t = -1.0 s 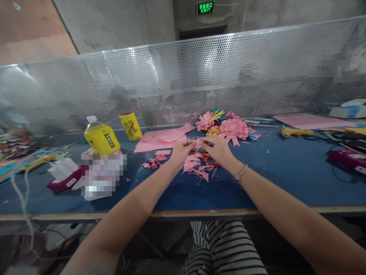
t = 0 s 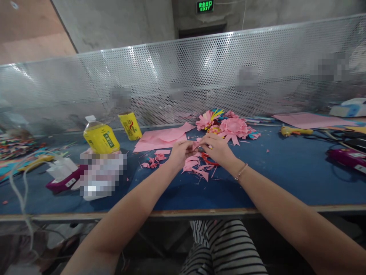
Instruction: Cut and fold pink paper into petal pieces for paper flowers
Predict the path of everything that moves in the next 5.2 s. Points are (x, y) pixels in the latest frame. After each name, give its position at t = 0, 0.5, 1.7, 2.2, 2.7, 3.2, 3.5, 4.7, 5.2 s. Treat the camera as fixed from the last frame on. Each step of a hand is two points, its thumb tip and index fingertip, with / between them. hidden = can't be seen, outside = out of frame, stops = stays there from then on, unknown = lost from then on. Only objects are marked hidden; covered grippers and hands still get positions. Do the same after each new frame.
left hand: (194, 144)/(196, 144) (195, 143)/(195, 144) (196, 142)/(196, 146) (198, 144)/(198, 147) (200, 144)/(198, 146) (200, 145)/(196, 145) (201, 146)/(200, 145) (202, 148)/(202, 147) (204, 146)/(203, 148)
right hand: (202, 144)/(198, 147) (202, 148)/(197, 151) (199, 142)/(202, 145) (201, 143)/(201, 145) (204, 144)/(196, 139) (202, 144)/(199, 144) stops

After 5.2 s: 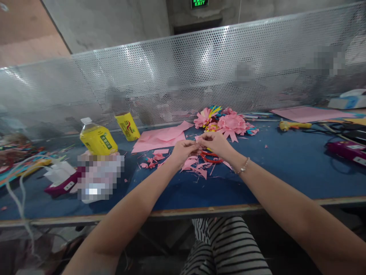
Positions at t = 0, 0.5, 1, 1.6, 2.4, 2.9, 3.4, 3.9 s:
left hand: (201, 144)/(201, 146) (198, 144)/(198, 145) (198, 142)/(198, 145) (202, 145)/(199, 147) (195, 140)/(193, 143) (194, 139)/(192, 141) unknown
right hand: (198, 141)/(198, 142) (201, 136)/(199, 140) (198, 141)/(198, 142) (199, 139)/(200, 143) (216, 193)/(205, 198) unknown

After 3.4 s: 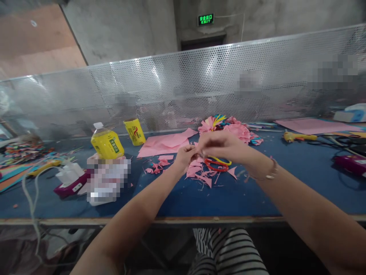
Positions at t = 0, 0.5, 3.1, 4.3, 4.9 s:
right hand: (211, 159)/(210, 159) (203, 146)/(203, 148) unknown

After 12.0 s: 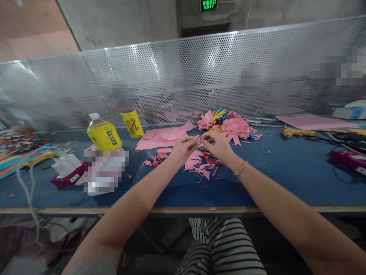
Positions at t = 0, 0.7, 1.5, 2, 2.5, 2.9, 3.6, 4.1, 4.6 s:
right hand: (202, 141)/(200, 141) (202, 141)/(196, 143) (203, 145)/(195, 143) (203, 146)/(200, 147) (200, 143)/(203, 148) (202, 143)/(206, 148) (201, 142)/(205, 148) (203, 143)/(202, 147) (203, 140)/(202, 139)

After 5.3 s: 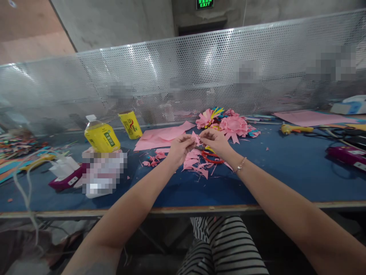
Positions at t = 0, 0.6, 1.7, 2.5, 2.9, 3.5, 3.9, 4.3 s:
right hand: (200, 140)/(201, 138) (200, 141)/(202, 139) (201, 141)/(199, 141) (201, 141)/(197, 142) (201, 143)/(195, 143) (202, 146)/(196, 147) (197, 141)/(200, 148) (199, 140)/(202, 146)

